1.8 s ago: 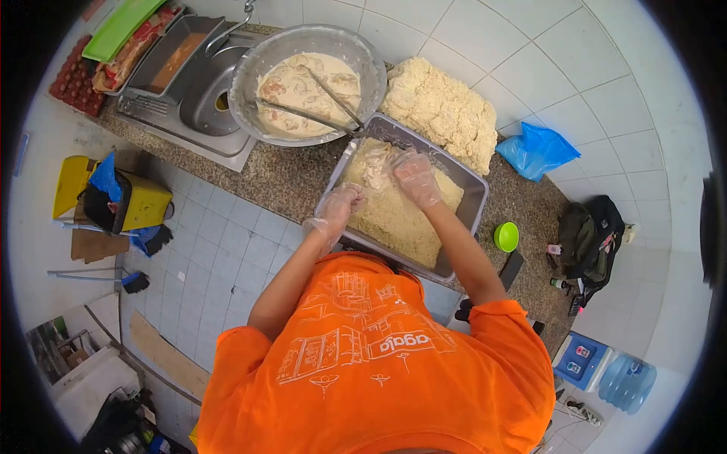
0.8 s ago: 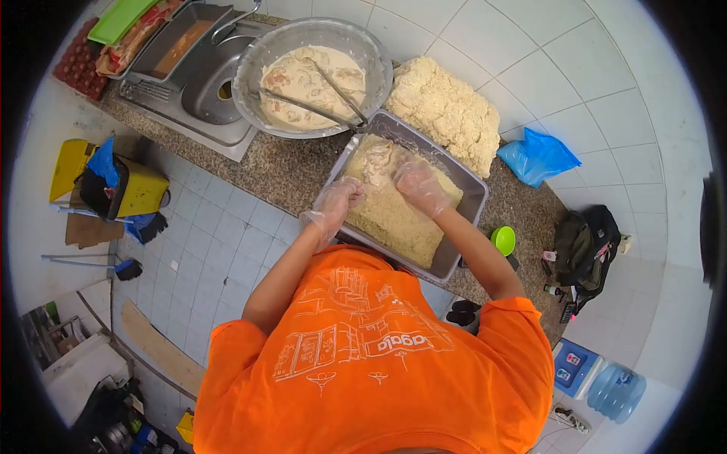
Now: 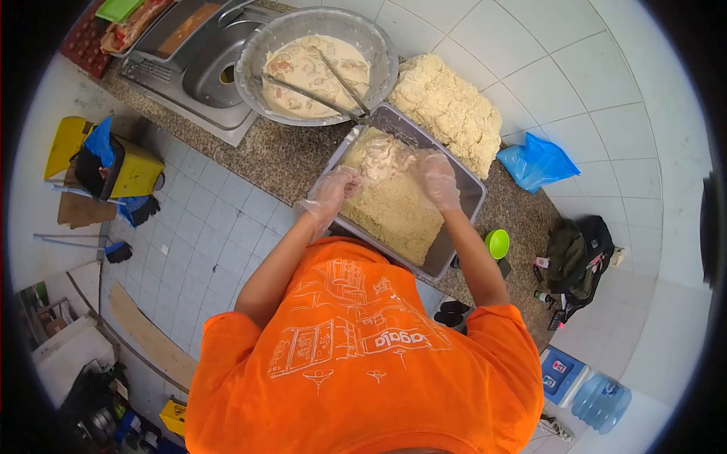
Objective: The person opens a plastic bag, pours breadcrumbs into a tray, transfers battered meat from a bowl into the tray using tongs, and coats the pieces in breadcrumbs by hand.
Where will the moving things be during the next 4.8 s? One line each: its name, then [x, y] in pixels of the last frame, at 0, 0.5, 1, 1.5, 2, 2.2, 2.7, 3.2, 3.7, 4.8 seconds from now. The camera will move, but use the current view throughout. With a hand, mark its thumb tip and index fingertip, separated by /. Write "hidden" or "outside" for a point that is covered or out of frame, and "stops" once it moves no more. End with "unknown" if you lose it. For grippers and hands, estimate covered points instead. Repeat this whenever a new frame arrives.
battered meat piece: [400, 161] [425, 195] [414, 200] [418, 202] [418, 202] [425, 196] [441, 199] [418, 198] [421, 204] [414, 200]
left hand: [349, 174]/[356, 176] [356, 175]/[362, 180] [365, 183]/[371, 190] [395, 201]/[408, 216] [396, 207]/[406, 211] [382, 205]/[388, 207] [370, 197]/[374, 203] [409, 205]/[418, 212] [406, 187]/[418, 194] [390, 192]/[391, 201]
right hand: [415, 161]/[419, 158] [440, 186]/[434, 190] [433, 198]/[431, 202] [417, 223]/[422, 218] [435, 213]/[436, 199] [426, 201]/[423, 190] [452, 197]/[450, 201] [419, 224]/[420, 223] [444, 206]/[437, 213] [420, 215]/[427, 203]

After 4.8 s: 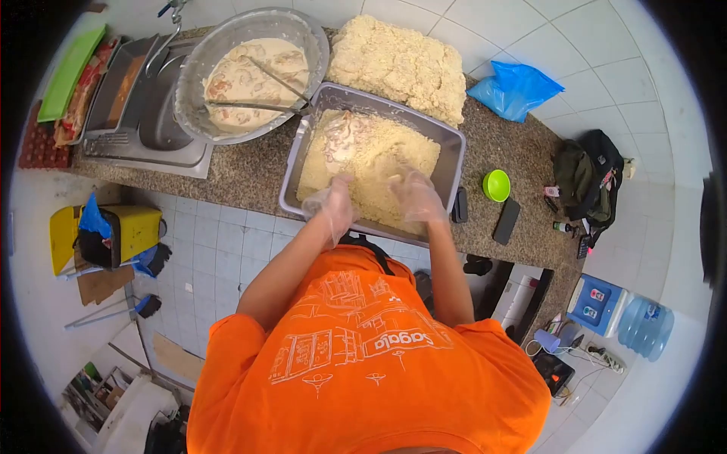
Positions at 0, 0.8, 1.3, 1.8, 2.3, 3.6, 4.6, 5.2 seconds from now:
battered meat piece: [390, 167] hidden hidden [407, 161] [396, 166] [368, 23] hidden hidden
left hand: [355, 169]/[363, 175] [345, 165]/[361, 168] [334, 174]/[344, 179] [333, 175]/[342, 180] [334, 171]/[344, 178] [327, 173]/[341, 177] [316, 174]/[326, 178] [338, 169]/[357, 166]
right hand: [400, 180]/[404, 165] [390, 162]/[390, 161] [395, 159]/[393, 154] [396, 162]/[409, 153] [400, 164]/[407, 149] [363, 17]/[363, 3] [383, 143]/[389, 140] [353, 164]/[350, 167]

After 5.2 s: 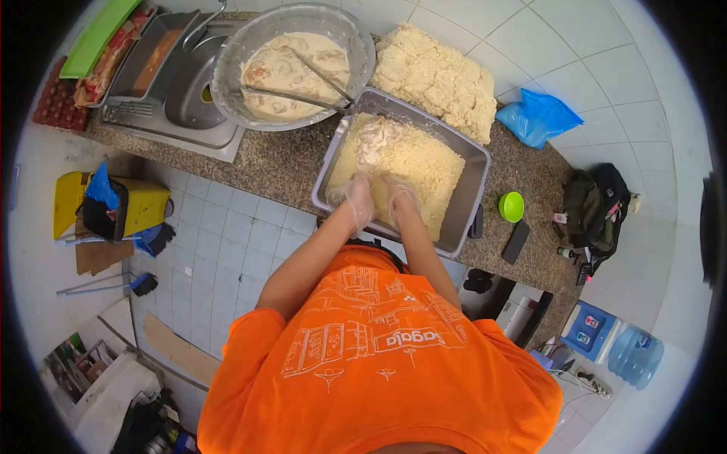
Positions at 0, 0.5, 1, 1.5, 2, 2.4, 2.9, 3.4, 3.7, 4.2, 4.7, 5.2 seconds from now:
battered meat piece: hidden hidden [405, 169] [419, 173] [421, 173] [422, 172] [424, 171] [416, 174] [416, 171] [427, 173] [436, 174] [419, 174]
left hand: [370, 172]/[387, 172] [341, 164]/[357, 161] [345, 165]/[356, 163] [356, 164]/[367, 162] [414, 185]/[430, 195] [385, 167]/[401, 170] [367, 172]/[375, 180] [384, 170]/[394, 177] [415, 182]/[431, 192] [383, 165]/[396, 172] [367, 173]/[378, 181] [365, 174]/[375, 184]
right hand: [386, 169]/[381, 172] [407, 157]/[396, 155] [419, 155]/[413, 157] [427, 172]/[435, 163] [412, 209]/[412, 204] [421, 168]/[420, 171] [418, 171]/[426, 158] [426, 180]/[434, 171] [422, 197]/[421, 194] [419, 167]/[420, 170] [433, 169]/[434, 163] [426, 177]/[436, 164]

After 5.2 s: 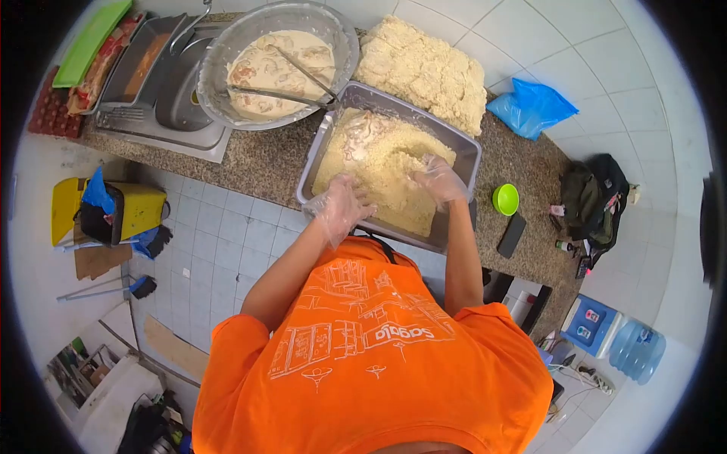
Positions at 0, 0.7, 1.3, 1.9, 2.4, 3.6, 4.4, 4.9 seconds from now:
battered meat piece: [407, 168] [432, 40] [408, 47] hidden hidden hidden hidden hidden
battered meat piece: hidden hidden hidden hidden [382, 158] [403, 177] [415, 177] [421, 177]
left hand: [350, 170]/[361, 180] [342, 171]/[360, 176] [335, 173]/[353, 176] [325, 165]/[341, 159] [327, 159]/[345, 153] [369, 167]/[385, 170] [387, 162]/[404, 165] [363, 169]/[375, 173]
right hand: [413, 171]/[425, 157] [434, 38]/[436, 30] [406, 36]/[411, 30] [380, 163]/[382, 164] [384, 144]/[385, 145] [428, 183]/[426, 182] [412, 176]/[412, 178] [421, 174]/[420, 173]

